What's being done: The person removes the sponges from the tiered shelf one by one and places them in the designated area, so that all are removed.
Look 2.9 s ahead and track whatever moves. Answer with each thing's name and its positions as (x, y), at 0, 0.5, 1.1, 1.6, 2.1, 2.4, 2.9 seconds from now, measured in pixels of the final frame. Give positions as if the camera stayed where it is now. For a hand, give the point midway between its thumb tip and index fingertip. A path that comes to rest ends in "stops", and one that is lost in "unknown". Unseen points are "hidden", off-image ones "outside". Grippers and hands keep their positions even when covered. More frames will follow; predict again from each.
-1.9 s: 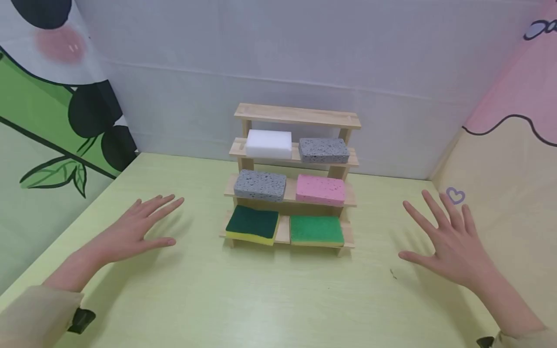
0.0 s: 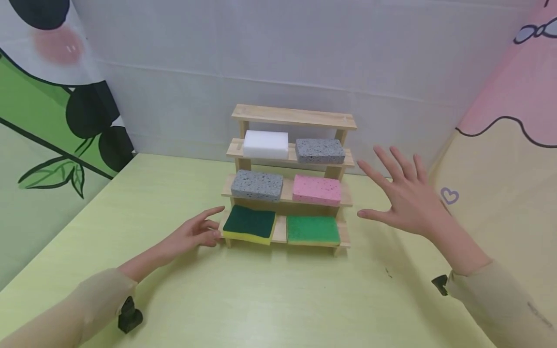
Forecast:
right hand: (353, 189) (320, 172) (287, 152) (267, 144) (255, 141) stops

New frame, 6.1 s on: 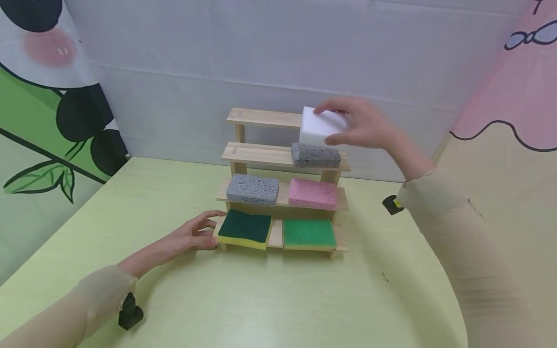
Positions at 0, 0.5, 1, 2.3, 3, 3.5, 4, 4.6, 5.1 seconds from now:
white sponge: (325, 127) (360, 134) (383, 139) (373, 168) (362, 180) (358, 187) (356, 193) stops
right hand: (312, 129) (349, 135) (370, 140) (361, 170) (352, 180) (348, 186) (346, 192) stops

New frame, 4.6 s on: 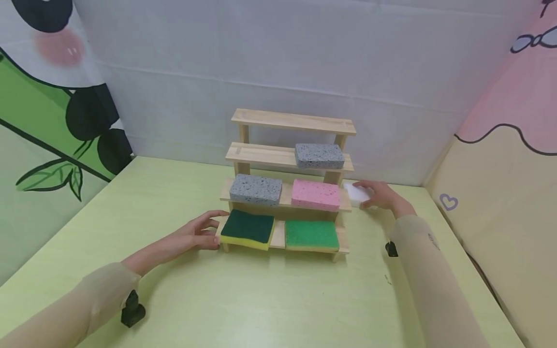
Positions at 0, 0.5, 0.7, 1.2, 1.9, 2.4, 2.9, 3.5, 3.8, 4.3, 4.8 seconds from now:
right hand: (348, 195) (348, 195) (349, 195) (349, 195) (350, 195) (355, 171) (354, 151) (329, 153) (322, 155) stops

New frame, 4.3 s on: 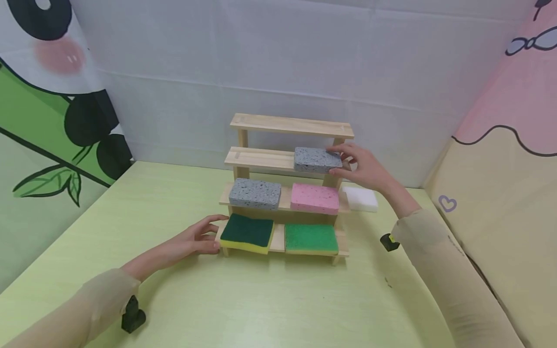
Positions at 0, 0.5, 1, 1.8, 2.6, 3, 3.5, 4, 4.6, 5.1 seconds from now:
gray speckled sponge: (318, 159) (319, 159) (331, 160) (371, 162) (398, 167) (404, 172) (406, 185) (403, 195) (400, 203) (399, 203)
right hand: (320, 162) (320, 162) (334, 163) (376, 163) (400, 168) (405, 173) (407, 185) (405, 194) (401, 205) (400, 205)

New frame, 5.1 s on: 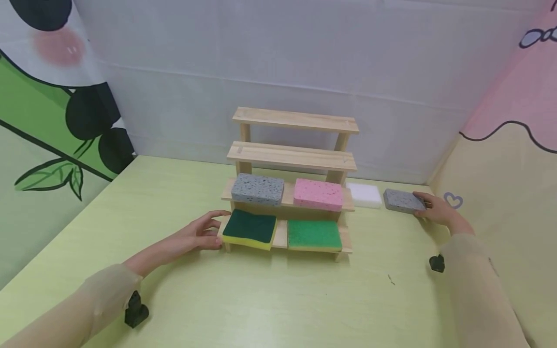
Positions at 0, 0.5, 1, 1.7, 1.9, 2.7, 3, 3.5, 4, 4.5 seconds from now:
right hand: (406, 202) (406, 202) (406, 204) (406, 204) (408, 204) (401, 162) (386, 146) (344, 143) (308, 159) (283, 171)

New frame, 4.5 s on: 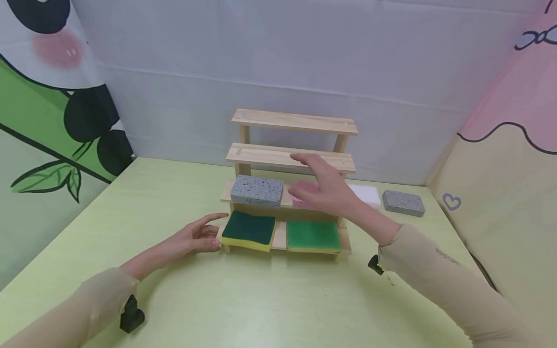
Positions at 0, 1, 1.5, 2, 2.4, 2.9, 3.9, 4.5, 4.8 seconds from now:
gray speckled sponge: (257, 190) (257, 190) (256, 190) (257, 190) (257, 190) (257, 190) (284, 184) (330, 184) (357, 184)
right hand: (282, 173) (259, 189) (258, 190) (258, 192) (258, 192) (258, 192) (288, 186) (334, 188) (361, 187)

